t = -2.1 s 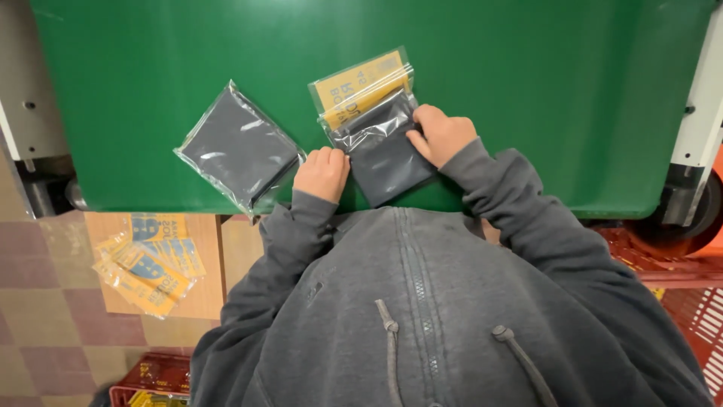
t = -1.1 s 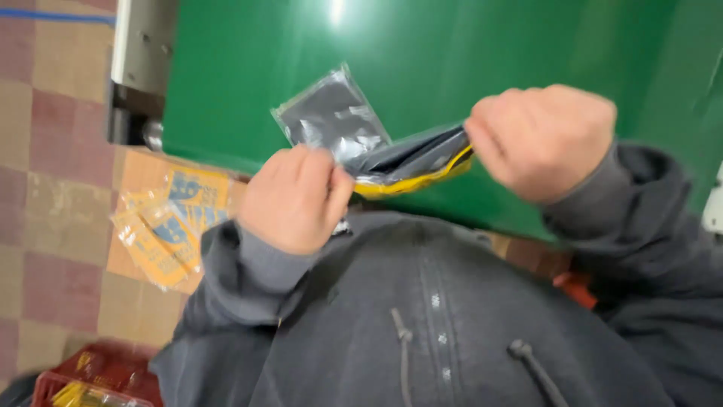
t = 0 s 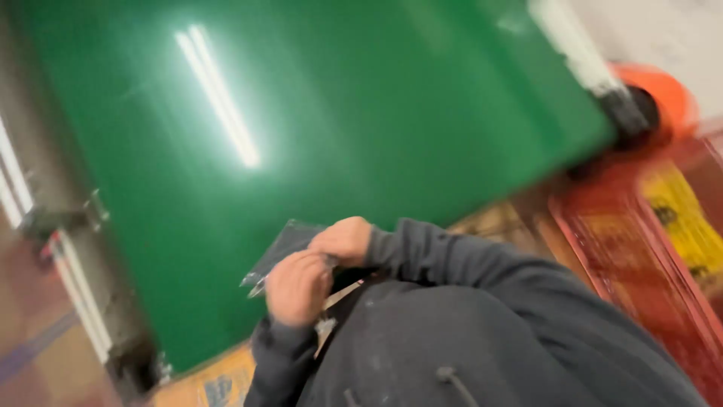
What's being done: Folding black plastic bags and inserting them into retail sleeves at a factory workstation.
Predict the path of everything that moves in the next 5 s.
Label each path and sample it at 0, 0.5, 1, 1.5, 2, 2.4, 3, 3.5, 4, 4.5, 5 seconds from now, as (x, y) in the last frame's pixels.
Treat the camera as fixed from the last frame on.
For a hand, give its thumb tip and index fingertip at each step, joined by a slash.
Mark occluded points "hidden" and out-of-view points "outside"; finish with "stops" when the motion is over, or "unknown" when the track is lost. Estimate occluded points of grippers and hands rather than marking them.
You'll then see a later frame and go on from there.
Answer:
black bag pack in yellow sleeve: (285, 258) outside (603, 264) (656, 193) (656, 193) hidden hidden hidden hidden hidden hidden
yellow printed retail sleeve: (294, 246) outside hidden hidden hidden hidden hidden hidden hidden hidden hidden
black plastic bag: hidden hidden hidden (347, 66) (350, 141) (421, 150) (350, 110) (350, 94) (353, 106) (372, 121) (424, 120)
left hand: (333, 267)/(327, 259) (355, 179)/(358, 177) (342, 210)/(342, 210) (416, 252)/(400, 225) (407, 262)/(386, 237) (409, 272)/(421, 251) (264, 92)/(253, 101) (318, 90)/(313, 86) (283, 136)/(263, 130) (353, 155)/(315, 122) (383, 163)/(390, 164)
right hand: (324, 261)/(307, 250) outside (613, 277)/(633, 290) (466, 209)/(474, 191) (443, 165)/(467, 152) (530, 245)/(523, 218) (358, 43)/(359, 24) (350, 44)/(344, 26) (415, 116)/(410, 103) (382, 103)/(393, 57) (416, 190)/(409, 178)

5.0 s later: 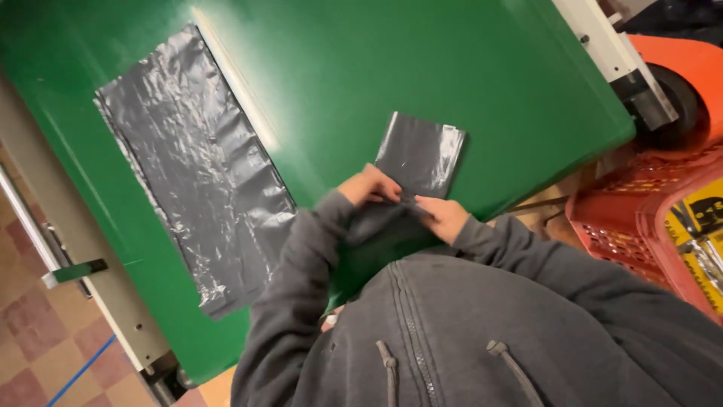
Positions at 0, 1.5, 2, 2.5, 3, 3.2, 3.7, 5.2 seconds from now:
black plastic bag: (418, 161) (376, 149) stops
black plastic bag: (198, 170) (199, 204) (239, 160) (253, 158) (237, 180) (249, 186) (260, 189) (312, 195)
left hand: (385, 195)/(394, 195) (267, 291)/(249, 276) (148, 203)/(138, 196) (138, 155)/(100, 148) (127, 217)/(161, 189) (174, 219)/(157, 216) (255, 248)/(215, 221) (205, 370)/(204, 368)
right hand: (422, 219)/(416, 207) (244, 256)/(241, 256) (260, 132)/(264, 120) (218, 98)/(209, 68) (240, 154)/(231, 158) (266, 188)/(258, 177) (263, 158)/(255, 117) (281, 206)/(279, 202)

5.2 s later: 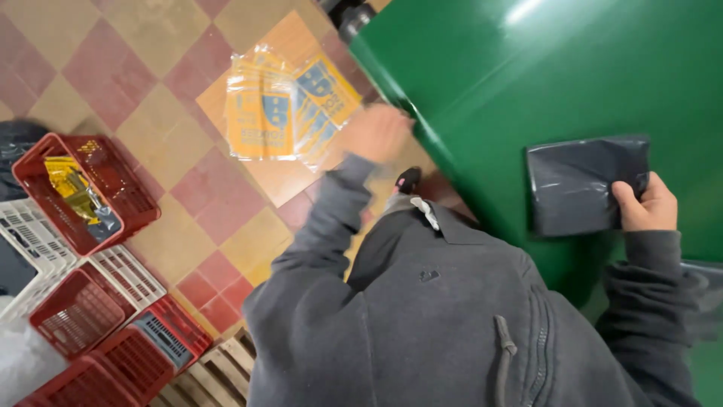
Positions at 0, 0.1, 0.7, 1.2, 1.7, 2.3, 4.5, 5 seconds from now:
black plastic bag: (587, 187) (601, 185) (620, 202) (560, 262) (562, 229) (538, 199) (608, 216) (480, 151)
yellow printed retail sleeve: (260, 116) (260, 116) (291, 101) (603, 137) (616, 152) (634, 152) (608, 221) (481, 150)
yellow printed retail sleeve: hidden hidden hidden hidden hidden hidden (263, 127) (261, 89)
left hand: (405, 122)/(403, 116) (322, 120)/(316, 121) (274, 112)/(274, 115) (548, 189)/(565, 164) (582, 192)/(579, 174) (601, 205)/(608, 200) (547, 197)/(544, 197) (302, 97)/(288, 101)
right hand: (620, 188)/(624, 184) (627, 188)/(633, 178) (655, 216)/(665, 192) (598, 279)/(608, 267) (587, 257)/(596, 248) (557, 211)/(564, 204) (681, 247)/(678, 248) (629, 220)/(634, 217)

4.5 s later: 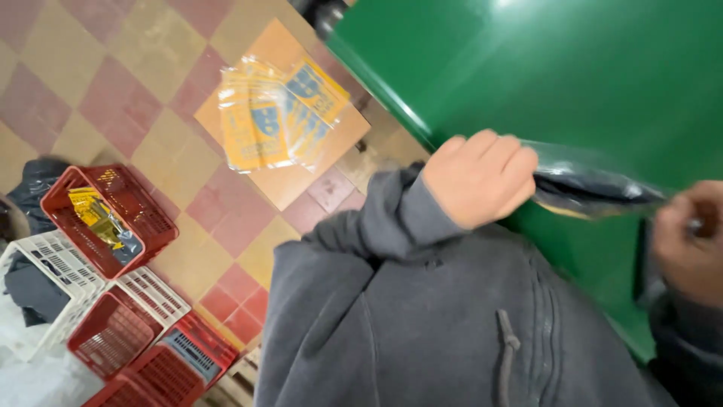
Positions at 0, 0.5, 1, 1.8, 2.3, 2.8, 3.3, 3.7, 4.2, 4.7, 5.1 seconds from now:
black plastic bag: (648, 262) (648, 262) (648, 262) (623, 324) (586, 279) (586, 262) (618, 252) (613, 238) (576, 271) (691, 168) (575, 75)
black plastic bag: (593, 187) (468, 147) (468, 147) (468, 147) (468, 147) (468, 147) (468, 147) (468, 147) (468, 147) (468, 147) (496, 130)
yellow printed retail sleeve: (593, 190) (469, 146) (469, 146) (469, 146) (469, 146) (469, 146) (469, 146) (469, 146) (469, 146) (469, 146) (498, 130)
yellow printed retail sleeve: (254, 127) (258, 115) (303, 69) (692, 219) (687, 232) (682, 223) (714, 236) (701, 227) (624, 270) outside (626, 56)
left hand: (521, 163)/(516, 162) (298, 120)/(285, 124) (276, 74)/(278, 75) (613, 236)/(615, 227) (612, 252)/(636, 234) (618, 237)/(622, 234) (648, 260)/(658, 260) (588, 207)/(576, 202) (528, 264)/(518, 255) (612, 133)/(616, 133) (532, 117)/(525, 112)
right hand: (672, 210)/(669, 211) (624, 197)/(628, 194) (682, 252)/(691, 249) (620, 345)/(631, 341) (580, 298)/(589, 296) (586, 280)/(622, 266) (597, 252)/(610, 256) (648, 244)/(655, 250) (569, 317)/(570, 315) outside (581, 146)/(589, 139)

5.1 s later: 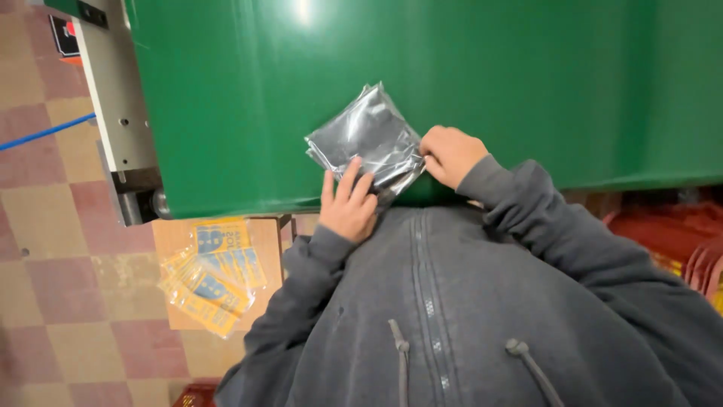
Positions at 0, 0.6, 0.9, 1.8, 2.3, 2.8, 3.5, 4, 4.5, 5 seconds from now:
black plastic bag: (366, 141) (389, 143) hidden hidden hidden hidden hidden hidden hidden hidden
black plastic bag: (383, 191) (379, 149) hidden hidden hidden hidden hidden hidden hidden hidden
yellow printed retail sleeve: (383, 191) (379, 149) (432, 163) outside outside outside hidden hidden hidden hidden
yellow printed retail sleeve: (366, 138) (390, 140) (457, 175) outside hidden hidden hidden hidden hidden hidden
left hand: (373, 201)/(366, 202) (381, 172)/(391, 168) (383, 163)/(419, 157) (616, 262)/(628, 249) (545, 237)/(552, 230) (516, 252)/(502, 277) (497, 395)/(489, 376) (522, 355)/(506, 356) (527, 343)/(535, 324) (539, 315)/(546, 297)
right hand: (429, 156)/(428, 147) (420, 143)/(436, 155) (448, 251)/(468, 249) outside outside outside (450, 314)/(421, 310) (513, 252)/(461, 260) (631, 242)/(655, 234) (628, 242)/(673, 246)

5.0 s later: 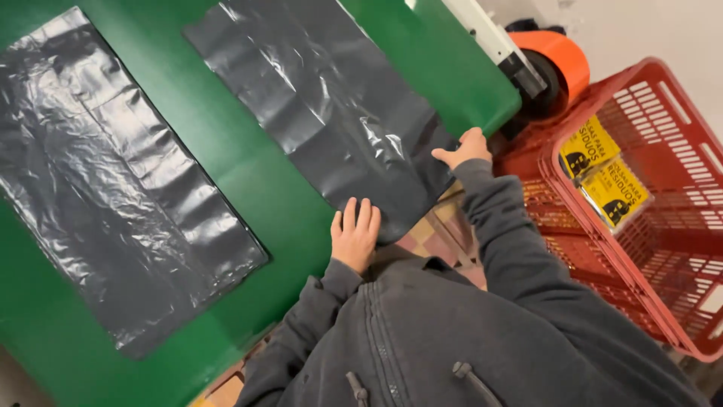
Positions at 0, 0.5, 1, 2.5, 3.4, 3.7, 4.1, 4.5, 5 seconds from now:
black plastic bag: (328, 113) (340, 128) (308, 92) (323, 129) (353, 157) (303, 166) (303, 166) (303, 166) hidden
black plastic bag: (119, 187) (119, 187) (119, 187) (119, 187) (119, 187) (35, 244) (45, 237) (98, 215) (138, 160)
left hand: (381, 225)/(374, 207) (347, 208)/(352, 203) (225, 87)/(220, 90) (322, 195)/(308, 185) (310, 170)/(286, 168) (209, 285)/(148, 259) (173, 268)/(165, 260) (134, 327)/(129, 321) (32, 143)/(28, 145)
right hand: (435, 152)/(464, 141) (479, 124)/(466, 117) (316, 20)/outside (352, 139)/(354, 90) (394, 169)/(396, 164) (211, 242)/(196, 226) (171, 259)/(148, 250) (265, 220)/(253, 213) (131, 83)/(126, 48)

